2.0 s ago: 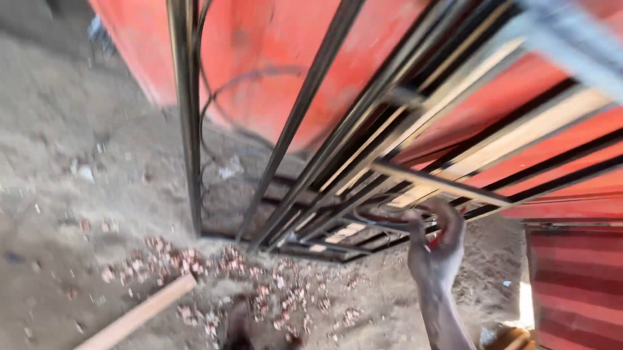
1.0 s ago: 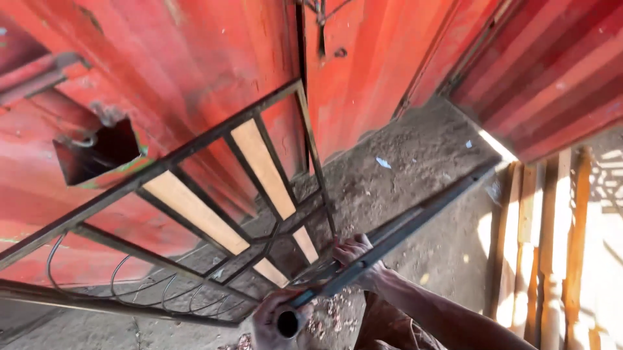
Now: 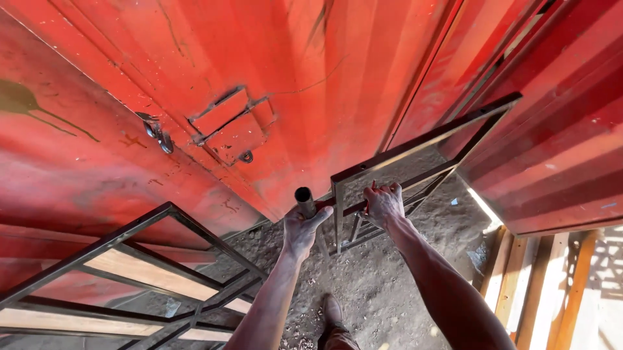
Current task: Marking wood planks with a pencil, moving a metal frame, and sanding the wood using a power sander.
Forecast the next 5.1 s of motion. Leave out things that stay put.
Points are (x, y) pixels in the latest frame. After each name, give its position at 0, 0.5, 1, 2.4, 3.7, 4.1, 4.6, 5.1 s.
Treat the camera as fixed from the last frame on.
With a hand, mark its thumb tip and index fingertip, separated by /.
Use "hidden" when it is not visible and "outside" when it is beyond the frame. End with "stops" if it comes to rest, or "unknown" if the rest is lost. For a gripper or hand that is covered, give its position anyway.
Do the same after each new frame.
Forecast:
black metal frame with scrollwork: (409, 185) (366, 158) (173, 303) stops
red pencil: (367, 206) hidden hidden (44, 282) (45, 332) (40, 328) (66, 307) hidden
long wooden plank: (78, 322) (78, 322) (78, 322) (73, 317) (74, 344) (71, 344) (79, 332) (80, 302)
left hand: (335, 206)/(326, 210) (267, 280)/(259, 279) outside (21, 304)/(38, 313) (12, 317)/(38, 327) (23, 322)/(29, 318) (23, 324)/(24, 313) outside
right hand: (369, 211)/(368, 200) (343, 174)/(347, 167) (321, 187)/(327, 190) (35, 307)/(39, 285) (11, 324)/(23, 314) (5, 326)/(24, 311) (45, 301)/(54, 299) (55, 299)/(64, 289)

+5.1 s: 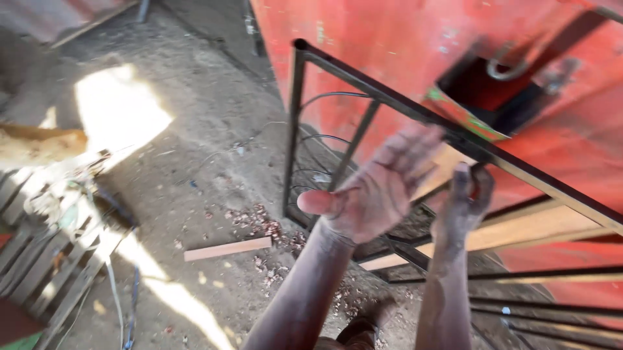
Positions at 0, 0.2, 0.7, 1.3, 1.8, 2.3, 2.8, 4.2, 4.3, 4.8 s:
red pencil: hidden hidden hidden hidden outside outside outside outside outside (443, 239)
long wooden plank: (433, 173) (429, 173) (417, 172) (406, 200) (434, 238) (409, 232) (387, 228) (388, 223) (358, 218) (313, 292)
left hand: (309, 203)/(416, 126) (271, 220)/(446, 131) (196, 252)/(478, 142) (331, 178)/(356, 185) (351, 218)/(368, 221) (324, 234)/(309, 228) (304, 252)/(285, 235) (296, 231)/(288, 222) (283, 223)/(285, 218) (284, 279)/(290, 280)
right hand: (464, 167)/(470, 167) (469, 168)/(467, 154) (396, 166)/(417, 143) (454, 179)/(463, 185) (571, 294)/(535, 279) (395, 309)/(403, 295) (352, 306)/(357, 318) (381, 319)/(399, 339) (386, 314)/(402, 329) (436, 212)/(438, 211)

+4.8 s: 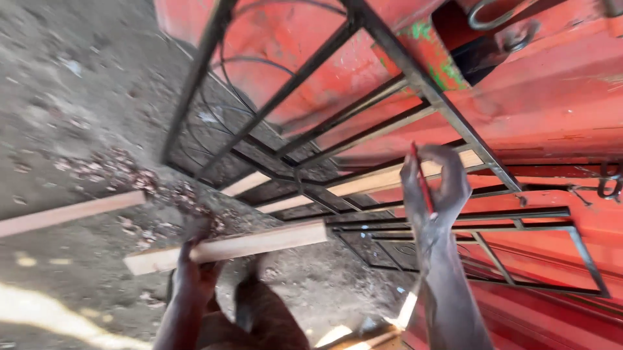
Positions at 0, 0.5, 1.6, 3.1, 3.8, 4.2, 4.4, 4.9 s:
red pencil: (422, 180) (421, 121) (419, 119) (306, 241) (480, 183) (480, 182) (473, 190) (457, 210)
long wooden plank: (229, 247) (235, 287) (243, 282) (105, 213) stops
long wooden plank: (394, 176) (394, 176) (394, 176) (394, 176) (402, 180) (458, 162) (454, 167) (435, 193)
left hand: (199, 241)/(204, 239) (212, 278)/(219, 280) (220, 269)/(223, 275) (200, 249)/(201, 250) (480, 146)/(462, 137) (476, 136)/(452, 147) (465, 134)/(449, 141) (437, 179)/(423, 146)
right hand: (416, 154)/(421, 153) (413, 102)/(419, 108) (414, 97)/(419, 109) (296, 230)/(295, 227) (500, 159)/(475, 148) (497, 156)/(474, 149) (492, 162)/(487, 163) (443, 178)/(477, 189)

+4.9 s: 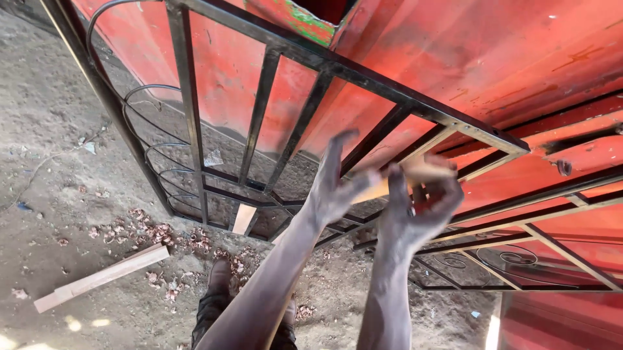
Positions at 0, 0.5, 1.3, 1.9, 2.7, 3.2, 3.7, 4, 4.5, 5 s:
red pencil: (421, 202) (516, 265) (403, 284) (409, 285) (419, 292) (456, 243) (419, 150) (414, 147) (419, 150) (412, 229)
long wooden plank: (385, 185) (439, 216) (366, 238) (371, 239) (376, 239) (362, 260) (290, 327) (294, 317) (292, 324) outside
left hand: (373, 165)/(360, 128) (369, 250)/(367, 231) (317, 268)/(339, 239) (318, 270)/(341, 240) (323, 273)/(345, 244) (319, 293)/(330, 266) outside/(270, 333) (274, 346)/(274, 330) outside/(271, 334) outside/(239, 348)
right hand: (390, 163)/(441, 167) (485, 222)/(532, 218) (369, 257)/(376, 259) (374, 259)/(381, 259) (379, 260)/(386, 262) (417, 207)/(433, 211) (411, 122)/(415, 132) (406, 121)/(411, 129) (416, 121)/(417, 131) (398, 215)/(404, 224)

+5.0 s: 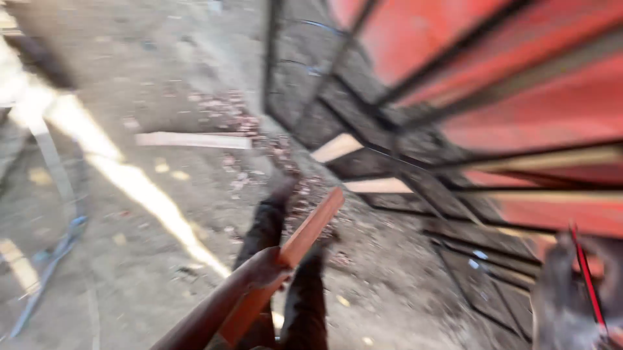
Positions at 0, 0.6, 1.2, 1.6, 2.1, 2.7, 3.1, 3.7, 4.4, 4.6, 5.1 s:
red pencil: (587, 277) (448, 296) (364, 178) (372, 128) (364, 161) (393, 206) (324, 189) (325, 186) (340, 180) (344, 156) (342, 129)
long wooden plank: (282, 264) (225, 150) stops
short wooden plank with angled end: (336, 148) (336, 148) (336, 148) (342, 146) (328, 169) (298, 179) (297, 175) (288, 167) (284, 185) (292, 209) (314, 228)
left hand: (292, 269)/(291, 266) (209, 218)/(185, 213) (314, 171)/(310, 178) (340, 130)/(360, 151) (332, 166)/(342, 170) (285, 156)/(285, 158) (289, 159)/(285, 156) (290, 158)/(282, 151) (279, 171)/(275, 178) (282, 193)/(279, 201) (301, 215)/(300, 218)
right hand: (574, 248)/(577, 264) (435, 272)/(436, 259) (347, 174)/(361, 156) (351, 126)/(372, 124) (333, 157)/(361, 149) (376, 211)/(378, 203) (308, 179)/(312, 177) (310, 178)/(312, 178) (322, 171)/(330, 171) (337, 149)/(338, 142) (336, 121)/(342, 124)

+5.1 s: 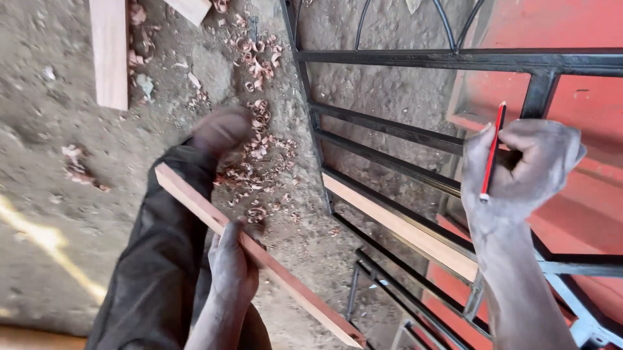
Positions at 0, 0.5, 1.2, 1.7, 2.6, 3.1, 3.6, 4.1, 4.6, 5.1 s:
red pencil: (493, 151) (481, 159) (454, 218) (471, 227) (472, 218) (473, 219) (464, 227) (391, 284) (296, 281) (276, 295)
short wooden plank with angled end: (258, 255) (208, 235) (223, 239) (244, 260) (249, 261) (249, 262) (246, 263) (226, 251) (177, 187) (91, 39)
left hand: (241, 219)/(237, 224) (232, 222)/(226, 228) (234, 224)/(238, 224) (237, 214)/(242, 238) (243, 218)/(246, 240) (242, 217)/(243, 242) (239, 216)/(243, 235) (212, 204)/(220, 226) (143, 147)/(160, 157) (67, 46)/(95, 50)
right hand: (493, 122)/(502, 142) (483, 128)/(487, 144) (451, 191)/(463, 205) (469, 202)/(478, 214) (476, 196)/(482, 212) (481, 196)/(484, 218) (463, 200)/(471, 218) (380, 256)/(369, 246) (282, 303)/(286, 281) (258, 289)/(263, 277)

